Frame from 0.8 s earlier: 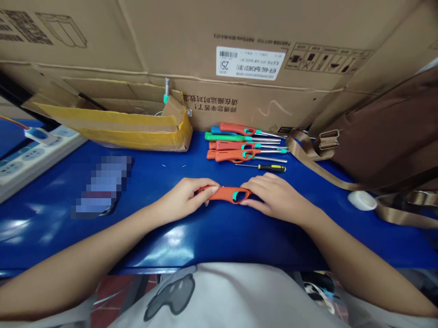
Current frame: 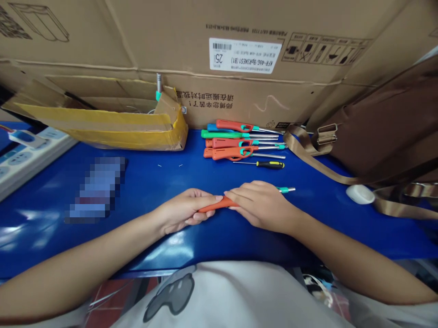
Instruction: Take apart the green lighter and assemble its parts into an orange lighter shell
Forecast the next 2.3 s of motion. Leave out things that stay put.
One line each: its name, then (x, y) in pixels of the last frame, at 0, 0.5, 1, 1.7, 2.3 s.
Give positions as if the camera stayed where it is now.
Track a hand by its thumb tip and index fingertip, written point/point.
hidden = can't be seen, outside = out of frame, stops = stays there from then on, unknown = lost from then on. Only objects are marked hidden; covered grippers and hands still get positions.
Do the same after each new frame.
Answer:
orange lighter with teal trim: (234, 200) (226, 184) (234, 193) (237, 195) (238, 195)
left hand: (227, 197)/(216, 212) (209, 181)/(198, 193) (212, 194)/(217, 206) (214, 201)/(224, 187) (209, 199)/(214, 196)
right hand: (231, 207)/(225, 196) (261, 185)/(261, 184) (251, 193)/(244, 189) (247, 186)/(244, 169) (271, 168)/(268, 165)

